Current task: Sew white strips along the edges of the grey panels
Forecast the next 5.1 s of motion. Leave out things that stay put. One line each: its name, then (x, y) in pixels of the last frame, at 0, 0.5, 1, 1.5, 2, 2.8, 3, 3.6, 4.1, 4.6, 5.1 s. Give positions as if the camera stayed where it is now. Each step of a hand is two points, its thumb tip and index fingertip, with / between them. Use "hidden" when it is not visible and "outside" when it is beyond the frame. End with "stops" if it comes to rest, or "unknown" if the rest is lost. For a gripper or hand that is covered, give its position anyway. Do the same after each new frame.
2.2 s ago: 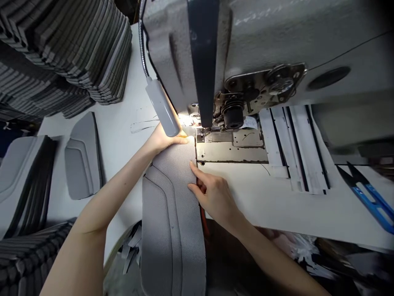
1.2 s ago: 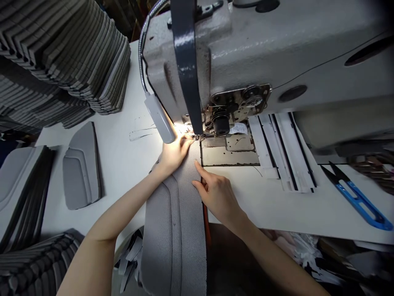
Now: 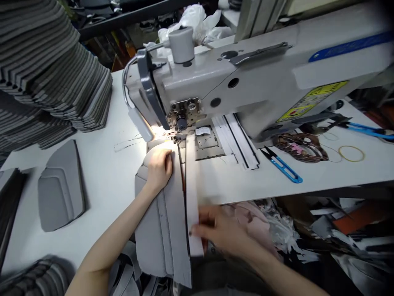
grey padded panel with black backing: (161, 218) (160, 215) (160, 209) (160, 204) (158, 199) (155, 179) (154, 176) (151, 166) (148, 159) (147, 156) (147, 153)
white strip with black edge: (193, 196) (182, 203) (182, 201) (182, 190) (183, 189) (181, 180) (179, 177) (178, 169) (176, 160) (176, 150) (176, 146)
orange fabric piece: (183, 181) (187, 199) (187, 198) hidden hidden hidden hidden hidden hidden hidden hidden
left hand: (168, 157)/(174, 152) (174, 158)/(180, 153) (177, 157)/(180, 158) (176, 160)/(180, 158) (177, 182)/(185, 171) (177, 173)/(184, 162) (177, 168)/(184, 158) (175, 157)/(182, 151) (175, 155)/(181, 151) (176, 158)/(181, 155) (176, 154)/(179, 155)
right hand: (193, 228)/(193, 230) (185, 238)/(188, 246) (196, 229)/(190, 232) (191, 232)/(189, 203) (194, 239)/(190, 204) (189, 226)/(187, 197) (188, 223)/(186, 192) (185, 209)/(181, 188) (182, 195)/(180, 178) (182, 183)/(180, 169) (181, 171)/(184, 151)

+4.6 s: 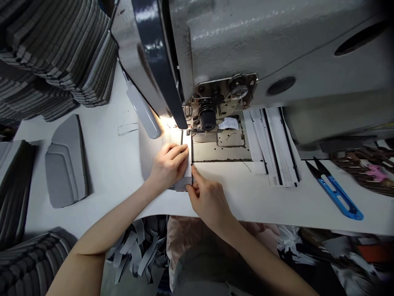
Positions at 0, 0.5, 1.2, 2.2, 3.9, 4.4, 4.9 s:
grey padded panel with black backing: (151, 148) (151, 144) (150, 139) (163, 126) (138, 144) (113, 194) (132, 206)
long grey padded panel: (6, 163) (6, 163) (6, 163) (6, 163) (6, 163) outside outside
white strip with black edge: (187, 144) (188, 139) (187, 136) hidden (156, 141) (151, 248) (159, 251)
orange fabric piece: hidden hidden hidden hidden (170, 172) (104, 147) (146, 171)
left hand: (186, 156)/(194, 152) (187, 151)/(191, 152) (184, 147)/(190, 149) (181, 136)/(187, 136) (142, 157)/(146, 153) outside (82, 174)/(92, 162)
right hand: (189, 185)/(189, 167) (190, 171)/(197, 145) (192, 156)/(193, 162) (200, 148)/(191, 147) (167, 174)/(160, 148) (107, 164)/(89, 130) (132, 163)/(139, 157)

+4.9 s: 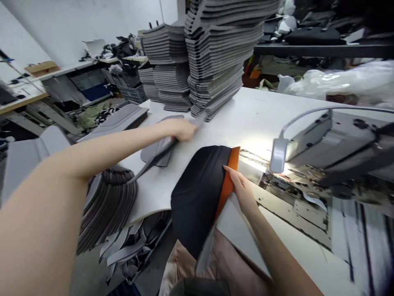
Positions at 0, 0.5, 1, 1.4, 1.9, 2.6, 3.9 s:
grey padded panel with black backing: (198, 196) (199, 197) (200, 199) hidden hidden hidden (225, 171)
long grey padded panel: (166, 148) (187, 229) (187, 228) (184, 223) (186, 219) (180, 217) (187, 224)
orange fabric piece: (228, 181) (260, 182) (266, 179) hidden hidden (258, 217) hidden
left hand: (196, 153)/(202, 150) (252, 174)/(254, 171) (257, 179)/(256, 174) (266, 180)/(258, 177) (264, 176)/(253, 170) (264, 188)/(270, 193) (267, 189)/(271, 193)
right hand: (231, 169)/(223, 167) (249, 195)/(245, 202) (264, 208)/(252, 204) (267, 206)/(254, 201) (275, 205)/(260, 198) (270, 205)/(261, 206) (275, 201)/(264, 197)

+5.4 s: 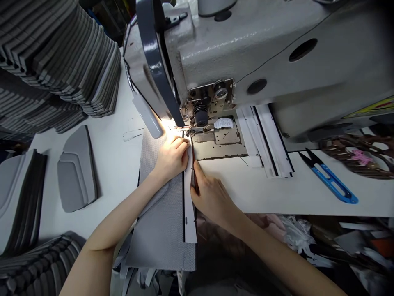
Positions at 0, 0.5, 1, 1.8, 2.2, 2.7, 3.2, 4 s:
long grey padded panel: (161, 206) (161, 206) (160, 204) (162, 203) (161, 202) (161, 203) (163, 206) (161, 194)
white strip with black edge: (189, 189) (191, 188) (190, 187) (191, 186) (190, 186) (191, 185) (193, 183) (189, 172)
left hand: (185, 150)/(191, 150) (185, 154)/(192, 152) (186, 154)/(193, 149) (186, 154)/(192, 151) (185, 155)/(191, 154) (183, 155)/(191, 152) (190, 160)/(196, 151) (189, 152)/(193, 150)
right hand: (194, 184)/(194, 161) (221, 131)/(215, 131) (213, 129)/(215, 126) (216, 141)/(214, 124) (196, 193)/(194, 193) (194, 203)/(194, 196) (197, 199)/(194, 179) (197, 189)/(190, 163)

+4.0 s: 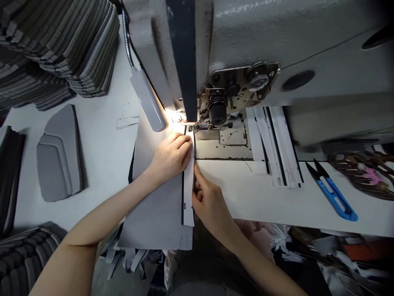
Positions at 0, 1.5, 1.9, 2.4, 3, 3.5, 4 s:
long grey padded panel: (155, 193) (147, 154) (146, 149) (146, 146) (144, 144) (145, 140) (143, 134)
white strip with black edge: (188, 171) (190, 142) (190, 137) (191, 135) (190, 135) (191, 135) (188, 132)
left hand: (190, 150)/(194, 148) (189, 153)/(195, 151) (191, 147)/(192, 151) (191, 147)/(191, 152) (187, 149)/(192, 152) (184, 147)/(194, 146) (183, 142)/(190, 140)
right hand: (194, 190)/(190, 161) (193, 176)/(199, 148) (193, 171)/(199, 140) (194, 156)/(201, 128) (195, 154)/(201, 130) (205, 159)/(194, 158) (203, 149)/(191, 141)

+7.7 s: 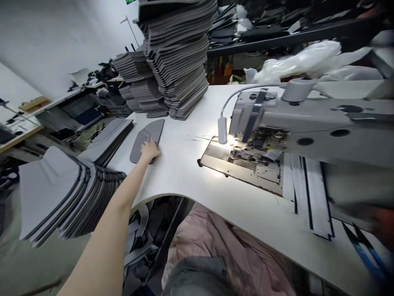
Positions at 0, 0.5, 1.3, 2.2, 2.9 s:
grey padded panel with stitched lines: (147, 141) (190, 169) (195, 201) (200, 191) (205, 190)
orange fabric piece: hidden (196, 209) (223, 158) (224, 154) hidden
left hand: (157, 153)/(152, 143) (181, 202)/(195, 191) (216, 154)/(220, 152) (226, 156)/(222, 150) (225, 163)/(235, 163)

